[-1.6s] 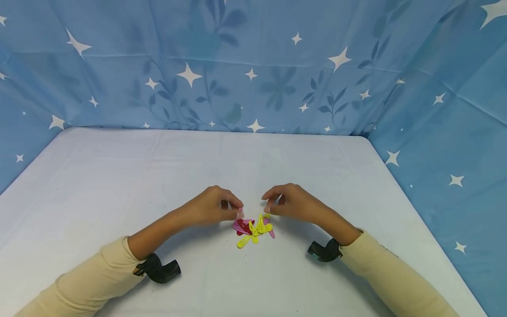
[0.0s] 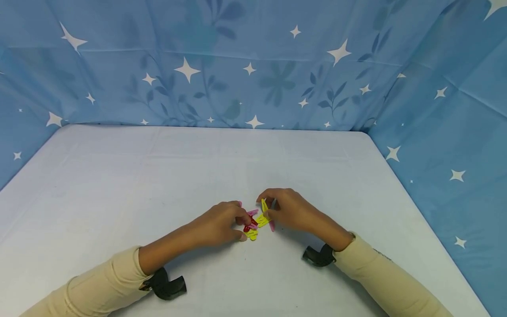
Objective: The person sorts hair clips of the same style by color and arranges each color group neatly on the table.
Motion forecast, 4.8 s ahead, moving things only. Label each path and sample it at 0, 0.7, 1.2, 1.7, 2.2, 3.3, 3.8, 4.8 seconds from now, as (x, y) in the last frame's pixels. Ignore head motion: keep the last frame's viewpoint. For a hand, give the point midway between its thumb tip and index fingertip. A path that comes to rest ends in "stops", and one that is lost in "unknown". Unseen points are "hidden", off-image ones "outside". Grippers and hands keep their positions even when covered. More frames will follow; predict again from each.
yellow snap hair clip: (249, 234) (248, 231) (241, 203) (239, 190) (238, 177) (242, 164) stops
yellow snap hair clip: (265, 207) (266, 204) (267, 198) (264, 185) (261, 174) (249, 163) stops
left hand: (252, 235) (245, 232) (245, 207) (246, 191) (245, 173) (246, 160) stops
right hand: (265, 210) (266, 204) (267, 193) (266, 182) (263, 170) (251, 159) (251, 161) (263, 162)

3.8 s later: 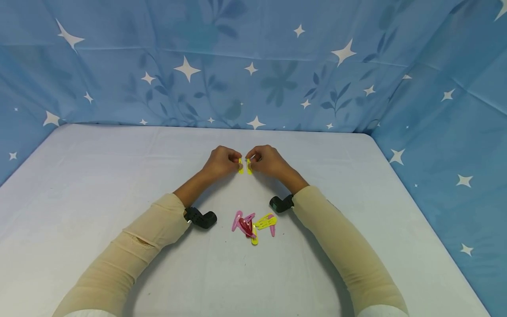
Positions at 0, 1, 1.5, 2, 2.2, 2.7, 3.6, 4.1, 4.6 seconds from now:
yellow snap hair clip: (265, 219) (265, 219) (265, 219) (265, 219) (265, 219) (261, 222) (262, 215) (266, 206) (259, 189)
right hand: (252, 162) (265, 164) (263, 190) (265, 213) (263, 216) (264, 223) (266, 215) (265, 206) (260, 186)

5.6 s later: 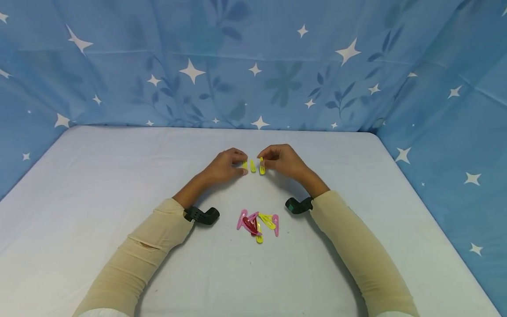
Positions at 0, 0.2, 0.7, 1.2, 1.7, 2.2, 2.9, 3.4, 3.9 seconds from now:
right hand: (264, 161) (264, 161) (262, 161) (262, 161) (264, 159) (268, 161) (267, 178) (270, 194) (266, 209)

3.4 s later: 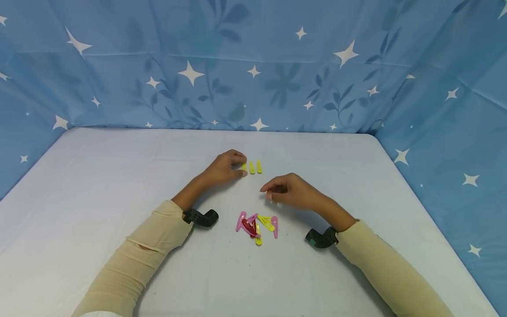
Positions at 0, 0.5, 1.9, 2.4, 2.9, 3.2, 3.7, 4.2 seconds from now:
yellow snap hair clip: (268, 224) (268, 224) (266, 220) (269, 210) (273, 199) (273, 190) (268, 176) (268, 168)
right hand: (269, 196) (265, 210) (265, 218) (270, 207) (271, 195) (275, 186) (271, 171) (270, 162)

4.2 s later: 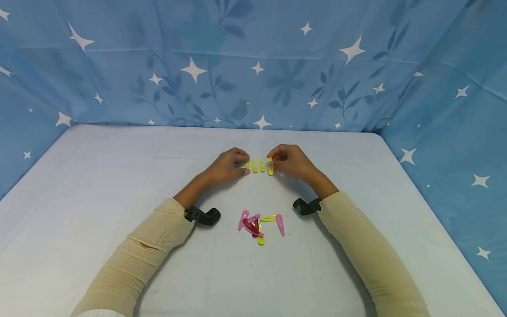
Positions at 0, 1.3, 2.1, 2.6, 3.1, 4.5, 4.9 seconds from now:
yellow snap hair clip: (269, 218) (269, 218) (269, 218) (269, 218) (269, 218) (267, 217) (272, 207)
right hand: (273, 161) (271, 160) (276, 166) (273, 184) (272, 204) (271, 219) (272, 206)

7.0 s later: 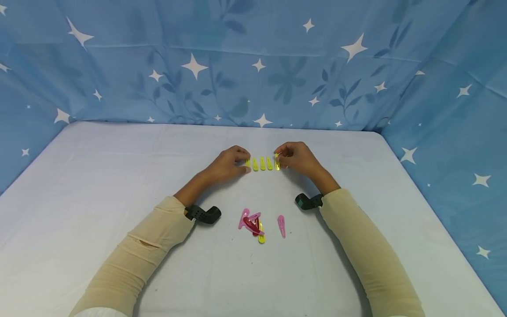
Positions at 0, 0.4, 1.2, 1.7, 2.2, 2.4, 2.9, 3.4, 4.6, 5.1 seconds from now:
right hand: (280, 157) (279, 157) (282, 157) (277, 177) (271, 205) (267, 216) (261, 230) (262, 230) (264, 224) (262, 220)

